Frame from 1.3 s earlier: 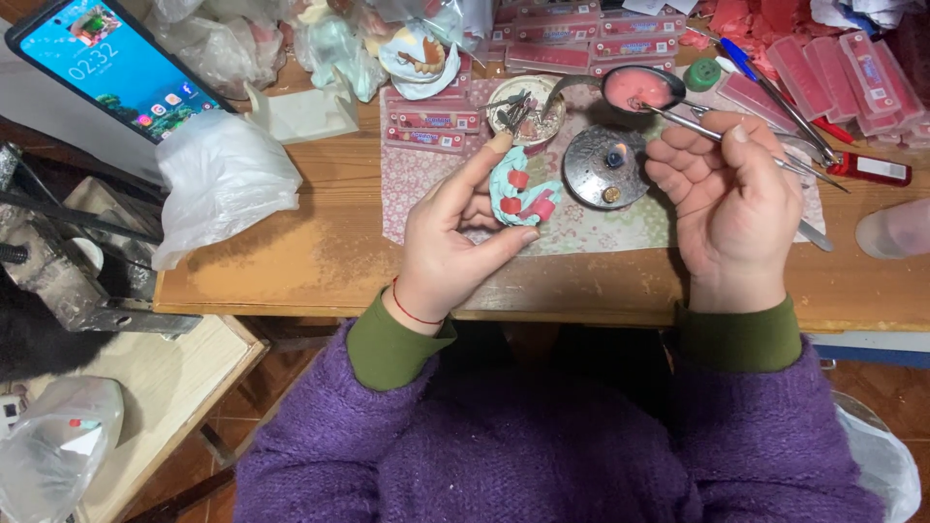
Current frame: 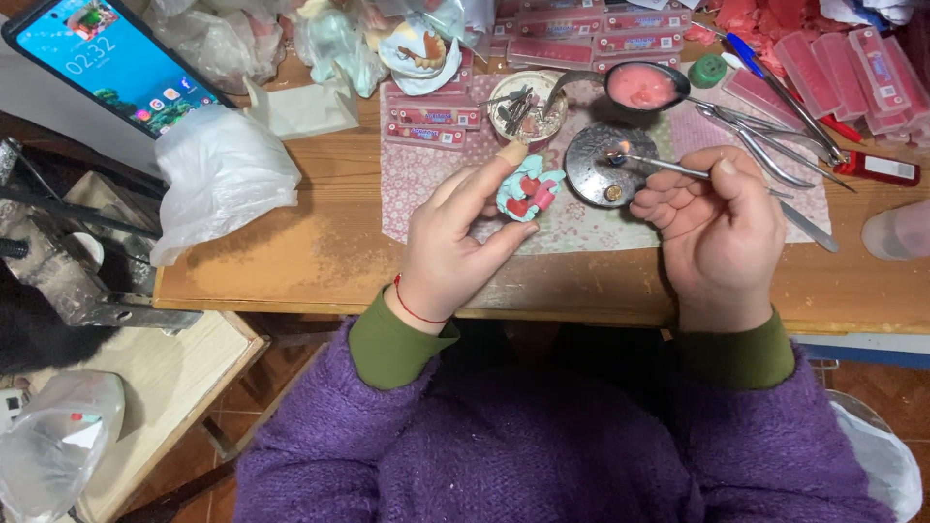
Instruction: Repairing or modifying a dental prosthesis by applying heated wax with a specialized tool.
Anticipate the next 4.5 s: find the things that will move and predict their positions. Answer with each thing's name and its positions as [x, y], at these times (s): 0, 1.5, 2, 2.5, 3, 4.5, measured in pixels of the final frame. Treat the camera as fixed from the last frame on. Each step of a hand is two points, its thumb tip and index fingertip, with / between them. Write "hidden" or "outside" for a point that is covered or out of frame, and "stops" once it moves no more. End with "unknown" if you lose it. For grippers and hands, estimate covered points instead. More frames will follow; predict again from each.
metal wax spatula: [700, 174] [628, 238] [635, 233] [634, 239] [626, 242] [621, 251]
left hand: [531, 228]/[517, 145] [525, 226]/[508, 147] [524, 227]/[506, 145] [527, 227]/[503, 142] stops
right hand: [728, 167]/[697, 158] [626, 239]/[604, 228] [635, 235]/[615, 227] [640, 238]/[620, 224] [629, 236]/[614, 225] [616, 262]/[605, 245]

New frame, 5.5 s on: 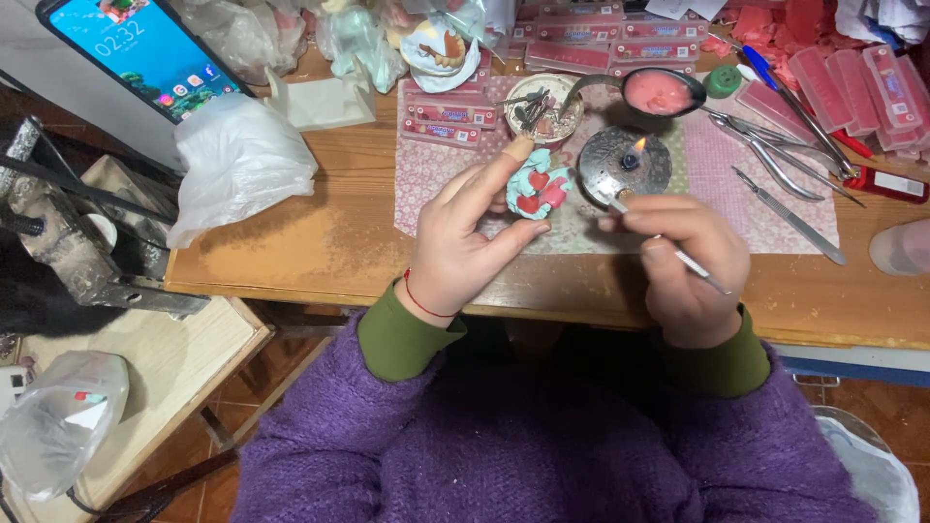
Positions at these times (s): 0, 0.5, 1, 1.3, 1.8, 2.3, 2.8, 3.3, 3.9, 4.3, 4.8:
light blue dental model with pink wax: [538, 187] [533, 186] [527, 209] [528, 208] [540, 218] [530, 213] [553, 203] [564, 200] [549, 191] stops
metal wax spatula: [658, 237] [742, 166] [715, 196] stops
left hand: [545, 227]/[527, 142] [540, 224]/[513, 131] [542, 246]/[510, 173] [542, 254]/[513, 124] [547, 258]/[558, 150] [547, 259]/[545, 163] [565, 219]/[560, 134] [579, 203]/[583, 145] [564, 190]/[553, 129] stops
right hand: [636, 240]/[626, 225] [741, 158]/[724, 156] [725, 183]/[703, 180] [733, 173]/[707, 175] stops

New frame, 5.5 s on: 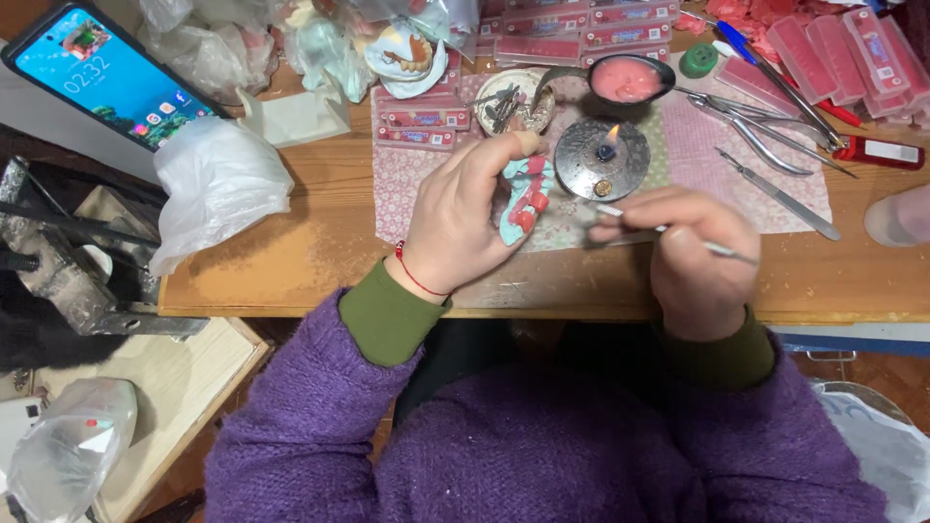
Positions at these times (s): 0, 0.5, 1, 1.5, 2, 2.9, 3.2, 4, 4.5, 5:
metal wax spatula: [664, 228] [633, 237] [634, 236] [634, 236] [635, 240] [629, 233] [626, 238] [725, 127] stops
right hand: [694, 220]/[652, 219] [637, 238]/[604, 229] [637, 236]/[605, 229] [639, 232]/[607, 225] [642, 238]/[610, 231] [628, 235]/[602, 223] [618, 242]/[595, 230] [743, 115]/[716, 121] [739, 112]/[708, 109] [746, 110]/[715, 106]

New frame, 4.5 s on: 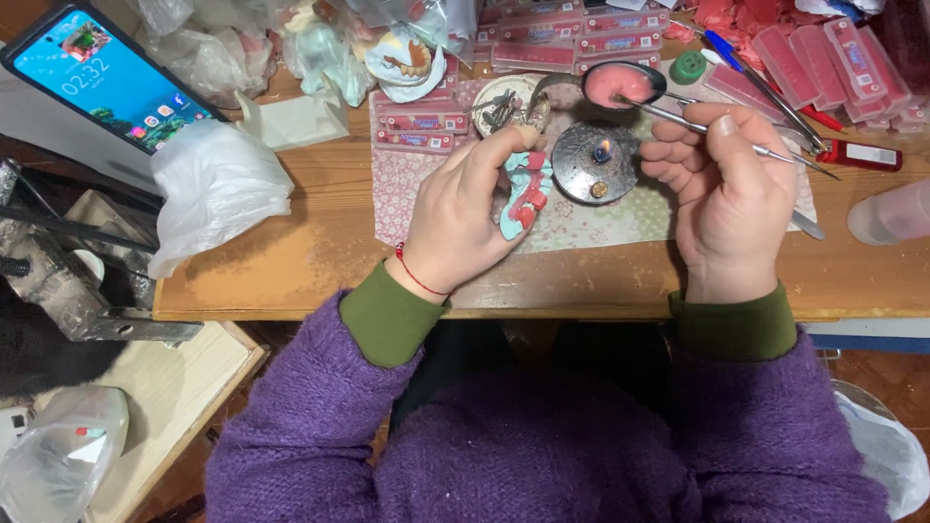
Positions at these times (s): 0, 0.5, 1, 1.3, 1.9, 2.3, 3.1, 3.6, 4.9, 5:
metal wax spatula: [712, 132] [715, 130] [714, 128] [722, 130] [727, 127] [731, 143] [700, 162] [634, 214] [629, 226] [636, 219]
right hand: [729, 117]/[700, 114] [736, 115]/[706, 111] [742, 114]/[702, 106] [751, 117]/[711, 110] [752, 117]/[715, 107] [761, 139]/[731, 127] [728, 152]/[698, 148] [651, 206]/[620, 203] [644, 223]/[616, 221] [651, 221]/[621, 216]

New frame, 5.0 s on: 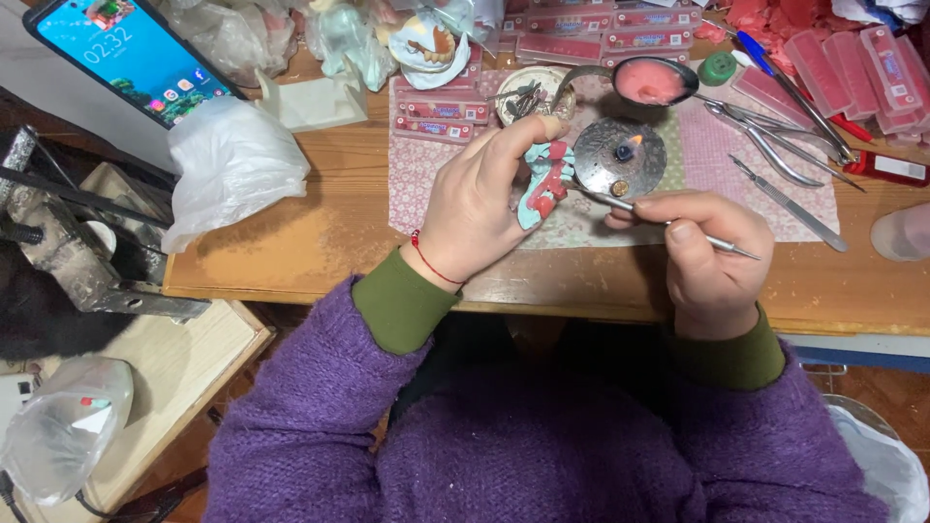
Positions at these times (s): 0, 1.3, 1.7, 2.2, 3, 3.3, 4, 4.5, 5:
light blue dental model with pink wax: [545, 183] [533, 160] [537, 155] [552, 181] stops
metal wax spatula: [661, 221] [723, 167] [714, 168] [717, 174] stops
left hand: [558, 189]/[549, 120] [564, 212]/[534, 91] [558, 206]/[526, 85] [560, 189]/[572, 131] [558, 192]/[566, 124] stops
right hand: [678, 223]/[646, 217] [761, 149]/[715, 150] [733, 156]/[704, 152] [738, 159]/[709, 163] [744, 160]/[717, 162] stops

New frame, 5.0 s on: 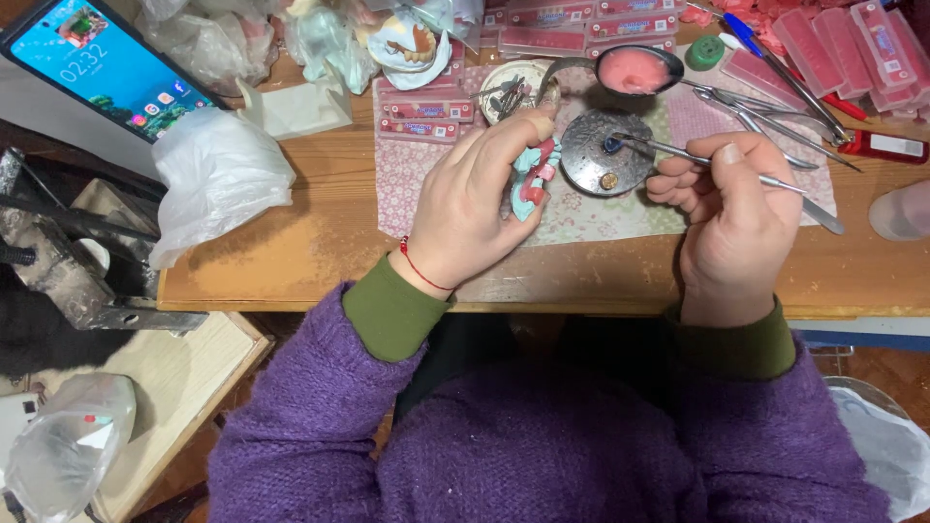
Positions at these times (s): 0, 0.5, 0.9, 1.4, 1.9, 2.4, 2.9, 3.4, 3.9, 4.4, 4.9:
light blue dental model with pink wax: [533, 176] [528, 177] [526, 176] [524, 176] [528, 178] [526, 176] [515, 160] [519, 167] [524, 171] stops
metal wax spatula: [708, 161] [636, 215] [631, 211] [626, 215] [601, 219] [595, 219] [699, 171] stops
left hand: [541, 186]/[542, 125] [535, 193]/[534, 126] [536, 194]/[527, 128] [540, 190]/[527, 122] [541, 195]/[531, 123] [545, 195]/[523, 125] [532, 191]/[503, 109] [536, 189]/[507, 117] [536, 191]/[510, 115] [547, 200]/[509, 107] [541, 190]/[515, 116]
right hand: [734, 146]/[706, 150] [649, 215]/[614, 213] [646, 218]/[610, 212] [601, 258]/[621, 233] [560, 260]/[587, 241] [552, 250]/[575, 240] [704, 163]/[685, 137] [712, 158]/[678, 162] [716, 156]/[683, 157] [716, 156]/[684, 156] [712, 156]/[681, 164]

